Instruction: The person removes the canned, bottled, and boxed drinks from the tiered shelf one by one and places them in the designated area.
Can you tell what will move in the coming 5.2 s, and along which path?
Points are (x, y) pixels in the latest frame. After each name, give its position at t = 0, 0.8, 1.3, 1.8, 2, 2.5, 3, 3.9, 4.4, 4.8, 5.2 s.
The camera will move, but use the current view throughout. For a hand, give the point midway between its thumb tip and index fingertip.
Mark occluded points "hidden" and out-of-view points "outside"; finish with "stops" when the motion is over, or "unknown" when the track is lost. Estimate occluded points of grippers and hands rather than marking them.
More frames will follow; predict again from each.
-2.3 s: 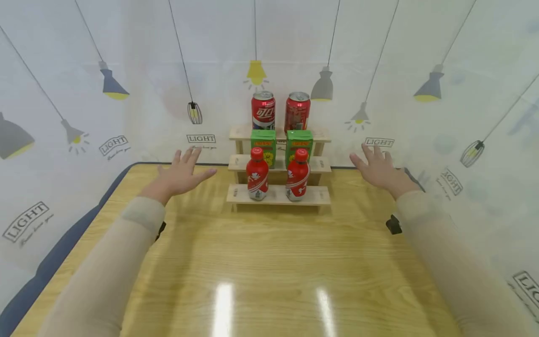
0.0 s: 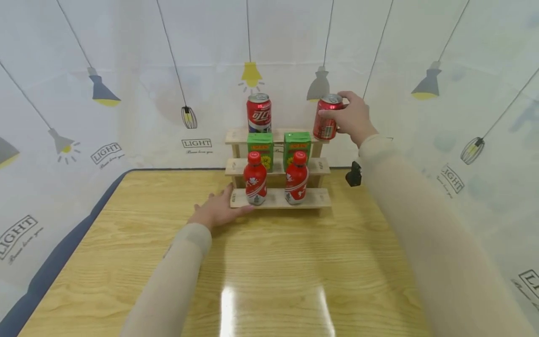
red drink can: (328, 117) (353, 158) (353, 167) stops
right hand: (326, 104) (353, 146) (351, 155) (351, 157) (352, 156) (354, 153) (356, 133) (308, 95) (274, 97) (263, 98) (257, 105)

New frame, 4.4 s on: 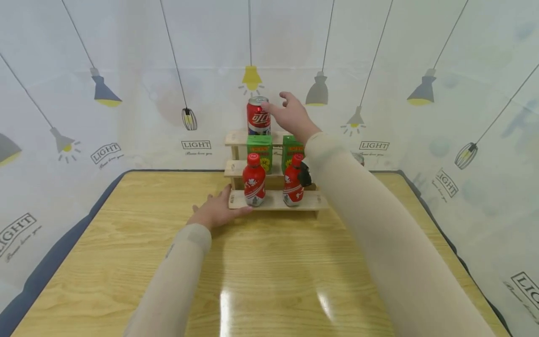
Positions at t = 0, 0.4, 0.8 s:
right hand: (273, 100) (263, 102) (257, 108)

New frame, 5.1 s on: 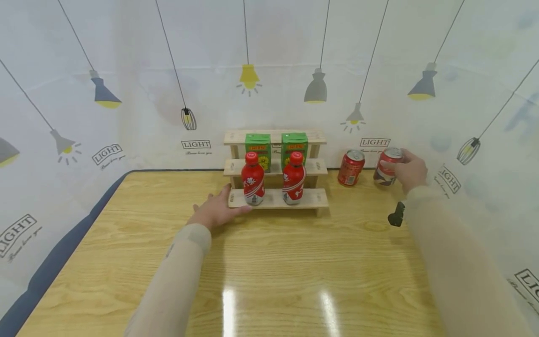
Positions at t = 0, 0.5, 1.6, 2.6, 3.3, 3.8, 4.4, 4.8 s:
green drink carton: (294, 150) (294, 150) (294, 150) (294, 150) (295, 149) (295, 150) (299, 150) (311, 153)
right hand: (384, 156) (385, 157) (384, 159) (314, 120) (295, 137) (296, 137) (301, 137) (312, 138)

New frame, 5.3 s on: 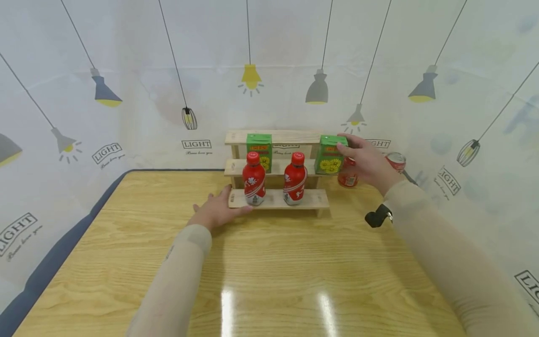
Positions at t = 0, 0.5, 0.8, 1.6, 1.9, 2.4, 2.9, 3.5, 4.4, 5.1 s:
green drink carton: (331, 154) (352, 160) (360, 170) (359, 189) stops
right hand: (333, 139) (354, 146) (361, 155) (361, 172) (362, 173) (364, 172) (365, 172) (365, 173) (354, 128) (280, 118)

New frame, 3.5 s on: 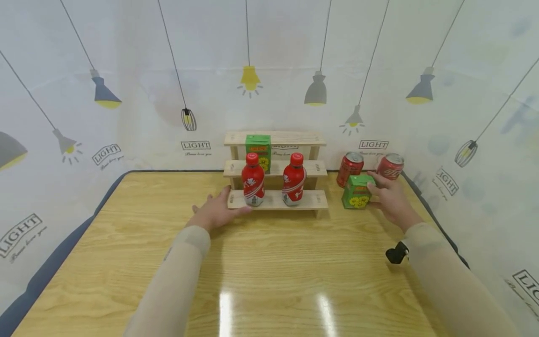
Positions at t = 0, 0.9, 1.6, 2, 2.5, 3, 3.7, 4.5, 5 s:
green drink carton: (259, 152) (259, 152) (259, 152) (259, 152) (259, 152) (259, 151) (262, 152) (295, 150) (307, 152)
right hand: (364, 174) (352, 129) (279, 119) (265, 128) (266, 130) (261, 136) (264, 143) (296, 141) (309, 140)

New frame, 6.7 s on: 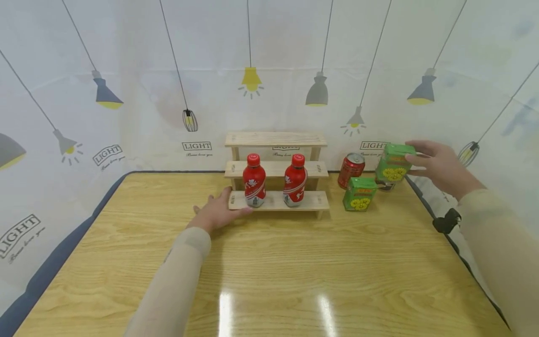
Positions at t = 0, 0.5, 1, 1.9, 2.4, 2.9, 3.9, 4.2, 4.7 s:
green drink carton: (395, 164) (405, 185) (403, 197) stops
right hand: (399, 150) (406, 174) (403, 184) (406, 182) (405, 181) (405, 183) (347, 153) (319, 158) (295, 172)

